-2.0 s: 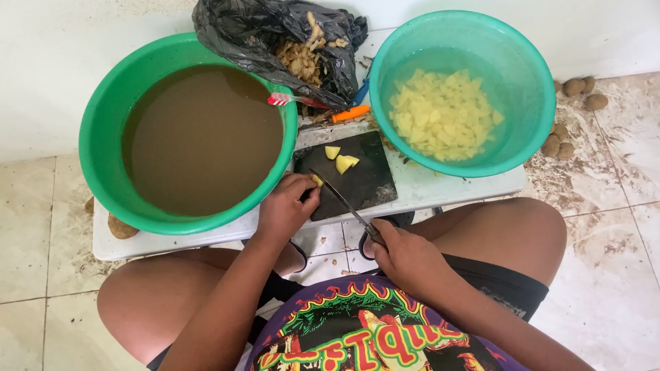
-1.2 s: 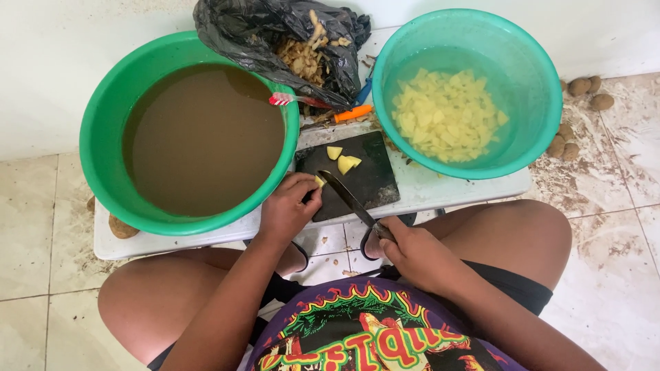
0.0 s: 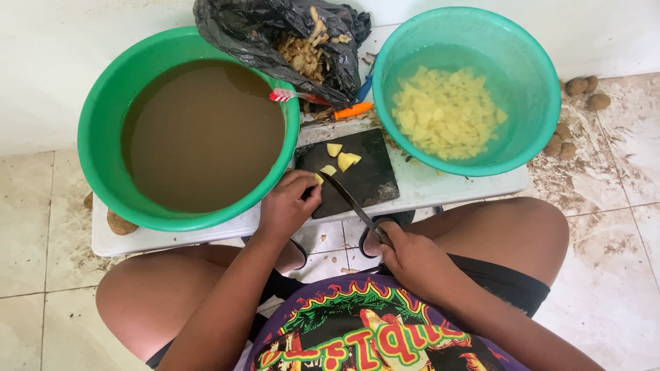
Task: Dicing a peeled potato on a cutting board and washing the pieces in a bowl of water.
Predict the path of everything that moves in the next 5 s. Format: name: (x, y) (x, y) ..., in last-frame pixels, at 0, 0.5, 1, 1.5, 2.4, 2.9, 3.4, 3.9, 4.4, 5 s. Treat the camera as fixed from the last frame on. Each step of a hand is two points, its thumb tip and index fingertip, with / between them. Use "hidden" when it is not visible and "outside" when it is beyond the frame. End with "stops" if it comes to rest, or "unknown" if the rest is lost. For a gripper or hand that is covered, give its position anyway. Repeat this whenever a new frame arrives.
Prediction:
right hand: (384, 245)/(383, 229) (382, 251)/(381, 230) (382, 246)/(379, 230) (371, 241)/(371, 225) (377, 248)/(378, 231) stops

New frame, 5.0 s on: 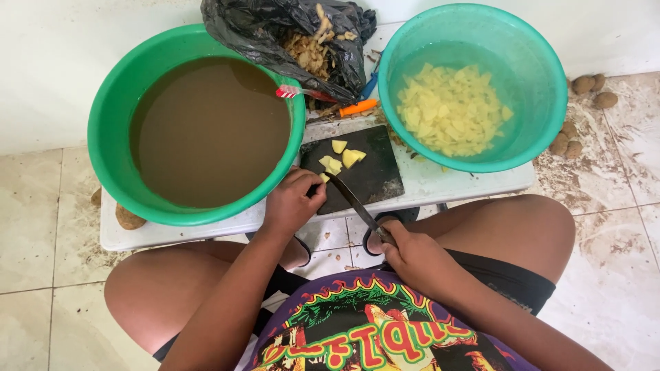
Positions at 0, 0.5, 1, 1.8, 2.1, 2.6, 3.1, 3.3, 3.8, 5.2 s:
kitchen knife: (364, 212) (361, 210) (365, 213) (362, 213) (364, 217) (372, 215) (399, 200) (405, 189) (391, 214) (368, 205)
peeled potato wedge: (338, 146) (338, 146) (338, 146) (338, 146) (338, 146) (338, 146) (338, 146) (340, 149) (324, 185) (327, 172)
left hand: (323, 183)/(321, 183) (321, 183)/(320, 183) (322, 182)/(320, 183) (322, 182)/(321, 182) (321, 182)/(320, 182) (320, 184)/(320, 182) (329, 180)/(332, 171) (337, 160)/(344, 137) (325, 196)/(326, 175) (325, 178)/(326, 173)
right hand: (385, 244)/(383, 230) (384, 243)/(382, 228) (393, 237)/(377, 234) (385, 236)/(372, 229) (389, 239)/(380, 229) (397, 247)/(394, 222) (417, 234)/(418, 211) (422, 225)/(424, 199) (417, 250)/(410, 224) (386, 237)/(383, 215)

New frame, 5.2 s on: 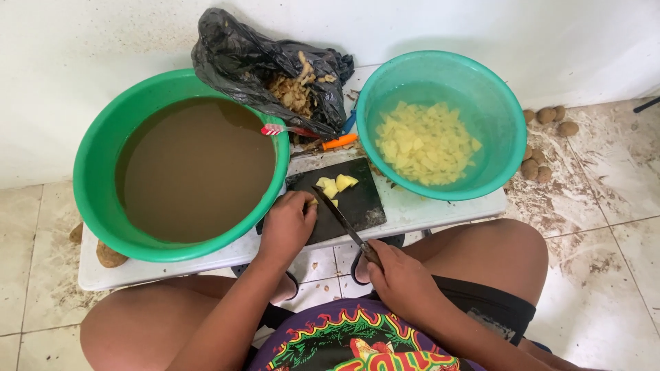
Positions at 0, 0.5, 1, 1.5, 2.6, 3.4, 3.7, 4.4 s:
right hand: (371, 264)/(368, 242) (365, 269)/(362, 243) (362, 271)/(361, 245) (363, 273)/(363, 254) (372, 278)/(369, 254) (373, 277)/(370, 251) (373, 280)/(369, 254) (370, 276)/(366, 257)

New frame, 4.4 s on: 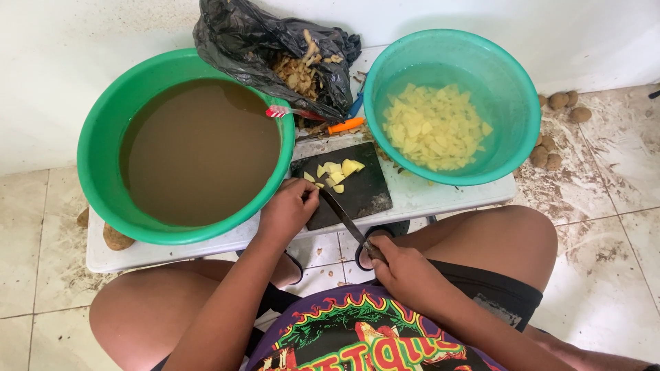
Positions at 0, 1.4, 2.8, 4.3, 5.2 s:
kitchen knife: (355, 229) (355, 229) (361, 234) (407, 216) (345, 232)
peeled potato wedge: (349, 167) (349, 167) (349, 167) (351, 163) (298, 216)
left hand: (311, 192)/(311, 197) (309, 195)/(310, 199) (313, 190)/(311, 192) (344, 171)/(353, 155) (292, 228)/(294, 211)
right hand: (376, 261)/(371, 242) (380, 259)/(371, 243) (390, 261)/(383, 257) (420, 251)/(421, 225) (363, 258)/(361, 236)

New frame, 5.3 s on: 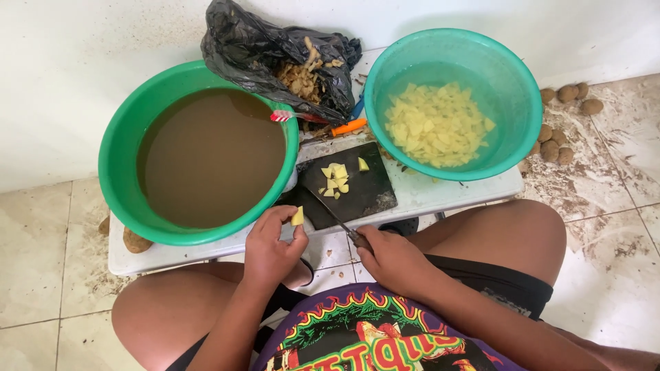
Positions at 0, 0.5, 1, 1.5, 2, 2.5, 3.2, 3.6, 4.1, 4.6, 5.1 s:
kitchen knife: (342, 225) (361, 214) (354, 213) (354, 216) (359, 221) (360, 218) (358, 219) (357, 220) (368, 221) (361, 221) (355, 216)
peeled potato wedge: (298, 216) (318, 194) (324, 184) stops
left hand: (297, 226)/(295, 212) (317, 201)/(317, 189) (324, 192)/(321, 186) stops
right hand: (359, 248)/(357, 232) (375, 242)/(376, 226) (372, 243)/(371, 225) (371, 245)/(369, 229) (378, 253)/(380, 245) (382, 255)/(380, 237) (378, 253)/(378, 242) (376, 248)/(376, 238) (392, 252)/(388, 239) (385, 254)/(383, 238) (374, 249)/(377, 243)

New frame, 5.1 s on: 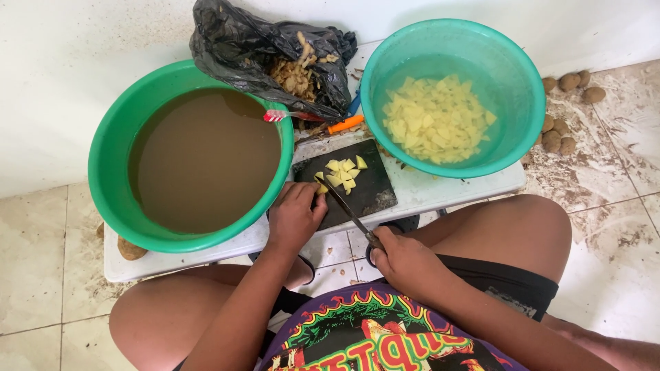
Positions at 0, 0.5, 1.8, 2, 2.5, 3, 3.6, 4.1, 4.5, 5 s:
right hand: (375, 251)/(378, 244) (387, 258)/(387, 246) (372, 250)/(374, 242) (374, 251)/(376, 243) (385, 258)/(384, 241) (384, 261)/(383, 241) (381, 257)/(380, 243) (372, 251)/(372, 240) (381, 258)/(383, 244) (381, 260)/(380, 240)

